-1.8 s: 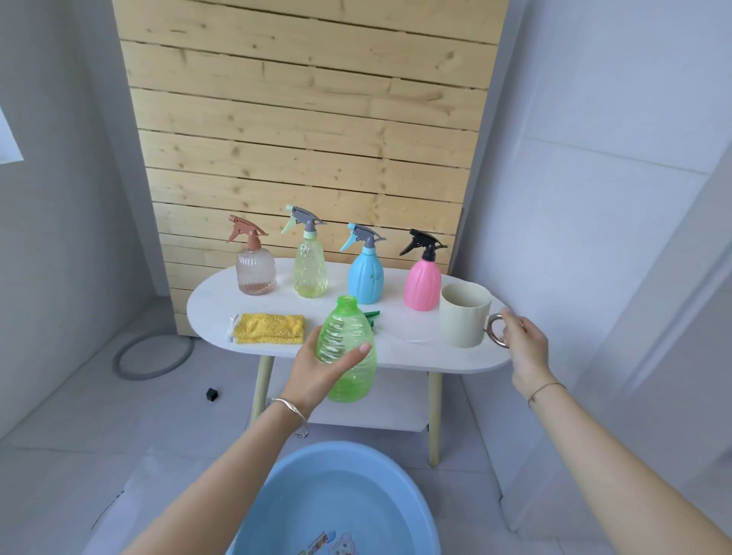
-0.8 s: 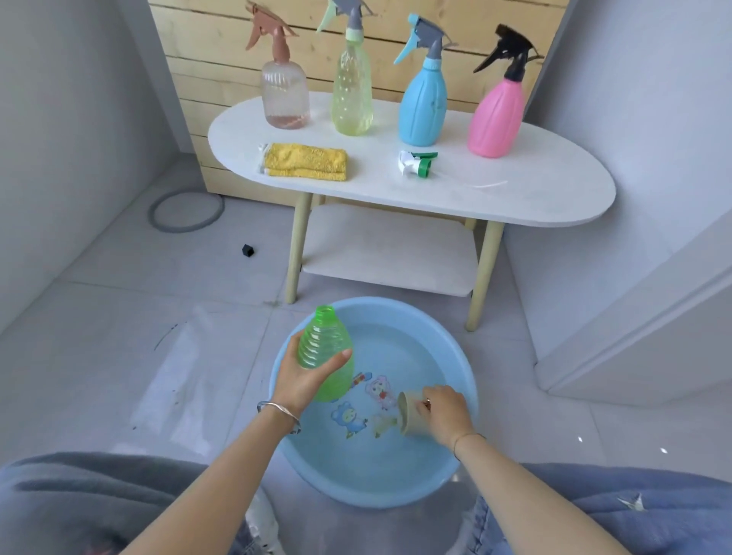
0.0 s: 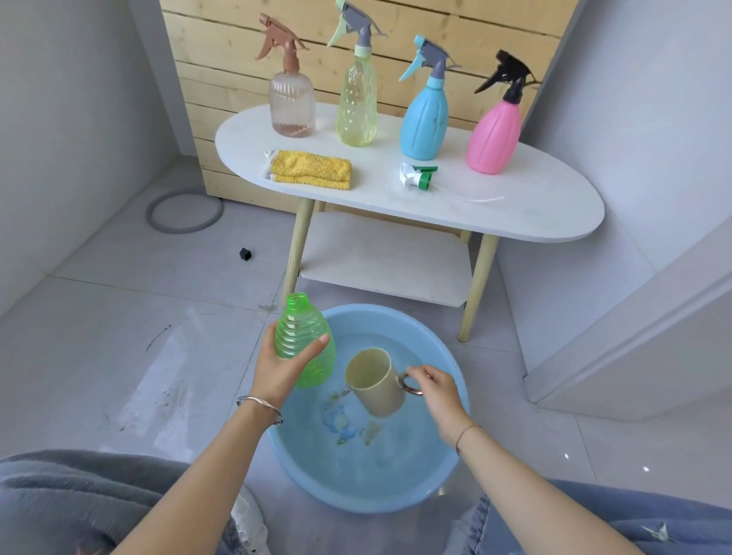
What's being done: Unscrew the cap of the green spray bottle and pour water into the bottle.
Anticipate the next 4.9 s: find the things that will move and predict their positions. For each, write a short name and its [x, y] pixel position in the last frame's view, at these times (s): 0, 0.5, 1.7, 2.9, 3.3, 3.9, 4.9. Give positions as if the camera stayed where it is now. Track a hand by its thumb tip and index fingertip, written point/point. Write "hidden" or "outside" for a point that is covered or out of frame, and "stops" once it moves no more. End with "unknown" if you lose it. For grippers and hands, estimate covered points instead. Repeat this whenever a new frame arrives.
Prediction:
green ribbed plastic bottle: [304, 340] [346, 338] [371, 358] [373, 364] [373, 365] stops
cream mug with metal ring handle: [375, 381] [430, 309] [445, 319] [446, 316] [444, 317] [441, 315] [429, 311]
left hand: [329, 338]/[303, 322] [374, 353]/[341, 308] [399, 381]/[369, 331] [399, 387]/[372, 340] [397, 390]/[372, 343] stops
right hand: [408, 370]/[420, 384] [466, 281]/[504, 305] [470, 284]/[500, 306] [462, 281]/[502, 300] [458, 283]/[497, 299] [454, 284]/[493, 298] [433, 299]/[467, 305]

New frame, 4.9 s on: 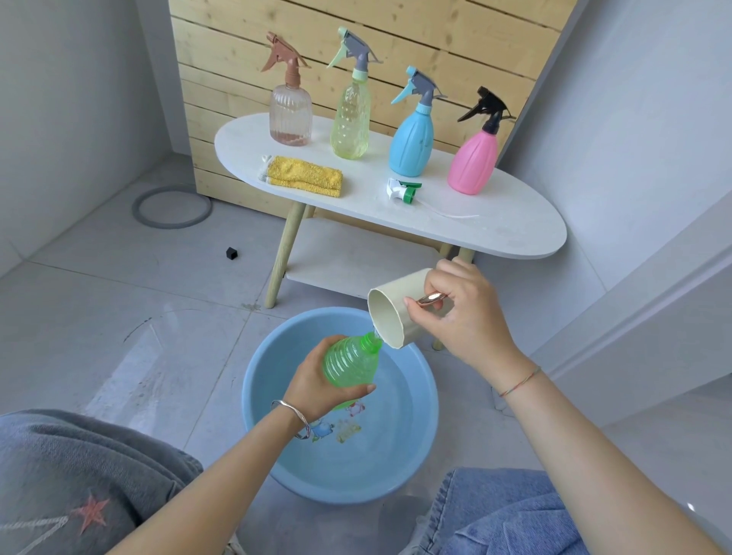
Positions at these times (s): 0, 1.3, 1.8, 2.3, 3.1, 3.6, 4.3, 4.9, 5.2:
green ribbed plastic bottle: [350, 364] [319, 344] [316, 339] [311, 332] [338, 339] [345, 348] [345, 353] stops
cream mug with metal ring handle: [405, 307] [374, 405] [347, 415] [359, 379] [410, 305] stops
left hand: [372, 386]/[350, 341] [342, 362]/[317, 326] [340, 355]/[315, 323] [337, 347]/[309, 313] [365, 363]/[339, 325] [372, 371]/[344, 330] [370, 376]/[343, 334] stops
right hand: [409, 297]/[438, 302] [381, 392]/[390, 401] [356, 408]/[365, 415] [386, 371]/[403, 378] [445, 283]/[471, 298] [435, 289]/[463, 300] [436, 284]/[468, 296] stops

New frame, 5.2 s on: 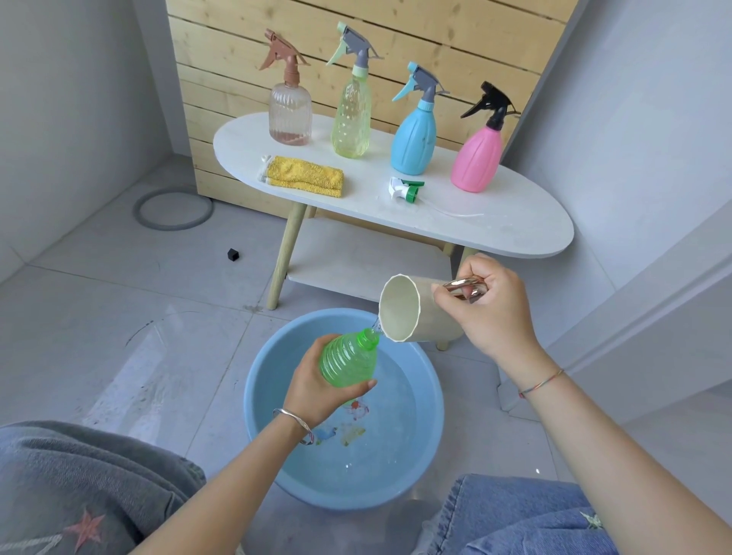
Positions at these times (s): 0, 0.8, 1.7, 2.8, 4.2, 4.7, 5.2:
green ribbed plastic bottle: [349, 360] [351, 362] [350, 361] [314, 349] [348, 361] stops
cream mug with metal ring handle: [417, 309] [412, 305] [395, 303] [377, 427] [419, 316] [414, 315] [412, 312]
left hand: [373, 384]/[344, 342] [375, 385]/[346, 342] [376, 382]/[346, 342] [341, 359]/[314, 334] [378, 381]/[348, 342] stops
right hand: [436, 287]/[471, 297] [425, 290]/[453, 297] [398, 302]/[423, 310] [380, 411]/[397, 422] [454, 285]/[483, 304] [434, 285]/[472, 305] [429, 284]/[466, 300]

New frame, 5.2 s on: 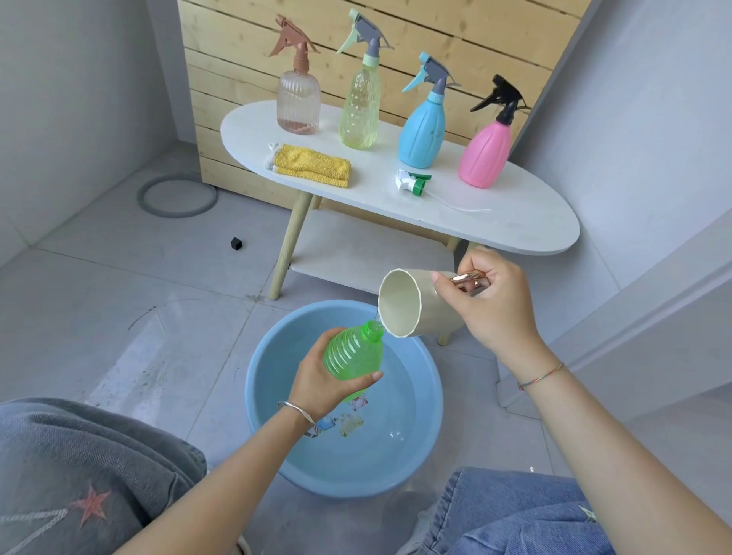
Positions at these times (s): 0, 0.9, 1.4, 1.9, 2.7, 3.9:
green ribbed plastic bottle: [353, 355] [353, 356] [353, 356] [336, 345] [315, 337] [346, 348]
cream mug with metal ring handle: [417, 303] [406, 295] [394, 293] [408, 325] [365, 419] [410, 299]
left hand: [379, 375]/[352, 336] [379, 377]/[351, 337] [379, 377]/[351, 337] [362, 359]/[336, 329] [340, 348]/[317, 322] [375, 367]/[345, 330]
right hand: [436, 275]/[472, 292] [417, 276]/[447, 288] [398, 286]/[428, 299] [429, 300]/[446, 320] [369, 401]/[380, 408] [449, 265]/[471, 285]

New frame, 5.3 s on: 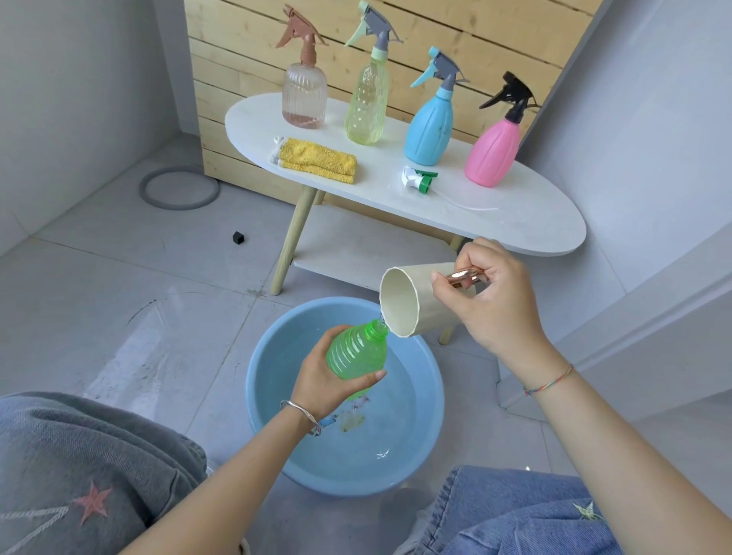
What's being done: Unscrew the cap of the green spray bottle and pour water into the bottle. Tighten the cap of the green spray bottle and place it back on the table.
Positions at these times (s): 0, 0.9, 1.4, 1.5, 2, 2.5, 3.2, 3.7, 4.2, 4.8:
green ribbed plastic bottle: [356, 354] [356, 353] [352, 347] [354, 349] [356, 350] [358, 347] [433, 180] [482, 147] [482, 155] [408, 137]
cream mug with metal ring handle: [419, 299] [411, 293] [417, 289] [413, 290] [390, 286] [391, 283] [644, 134] [604, 141] [585, 143] [569, 66]
left hand: [381, 376]/[355, 334] [383, 372]/[355, 331] [382, 365]/[353, 326] [383, 369]/[355, 328] [385, 367]/[356, 325] [386, 365]/[359, 324] [449, 206]/[424, 168] [501, 162]/[468, 144] [496, 170]/[470, 153] [419, 151]/[402, 131]
right hand: [436, 273]/[468, 286] [429, 271]/[459, 285] [445, 264]/[476, 283] [438, 267]/[469, 283] [412, 277]/[441, 290] [419, 273]/[448, 288] [612, 208]/[621, 223] [580, 207]/[589, 218] [568, 201]/[558, 213] [429, 173]/[433, 171]

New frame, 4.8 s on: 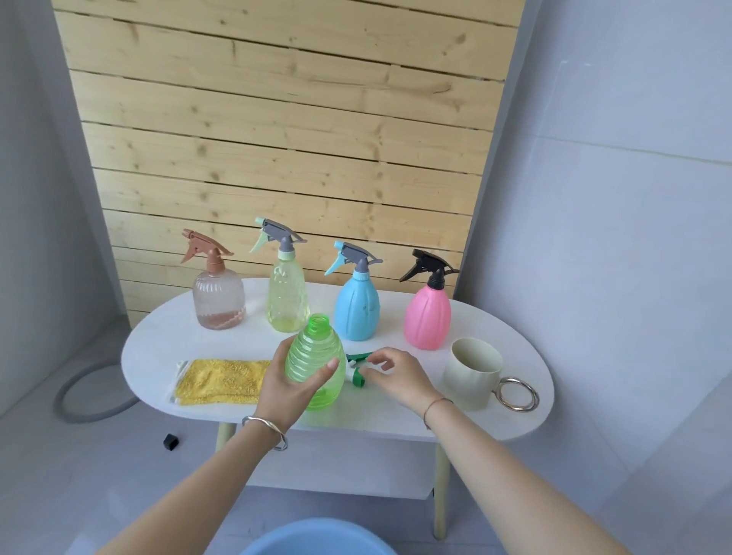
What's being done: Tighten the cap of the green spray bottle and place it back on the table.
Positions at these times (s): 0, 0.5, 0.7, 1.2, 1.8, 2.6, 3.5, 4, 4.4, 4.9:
green ribbed plastic bottle: [316, 360] [324, 372] [336, 371] [338, 373] [340, 374] [342, 376] [340, 382] stops
white and green spray cap with tube: [358, 368] [386, 303] [411, 239] [395, 221] [351, 309] stops
left hand: [337, 363]/[315, 339] [350, 374]/[324, 349] [360, 375]/[336, 350] [362, 381]/[338, 355] [363, 383]/[338, 356] [361, 385]/[341, 358] [364, 303]/[365, 303] stops
right hand: [359, 369]/[365, 361] [388, 315]/[388, 311] [413, 261]/[409, 258] [393, 248]/[391, 243] [343, 340]/[339, 320] [347, 345]/[342, 320] [332, 342]/[351, 333] [348, 347]/[344, 325] [342, 342]/[342, 330] [339, 344]/[338, 333]

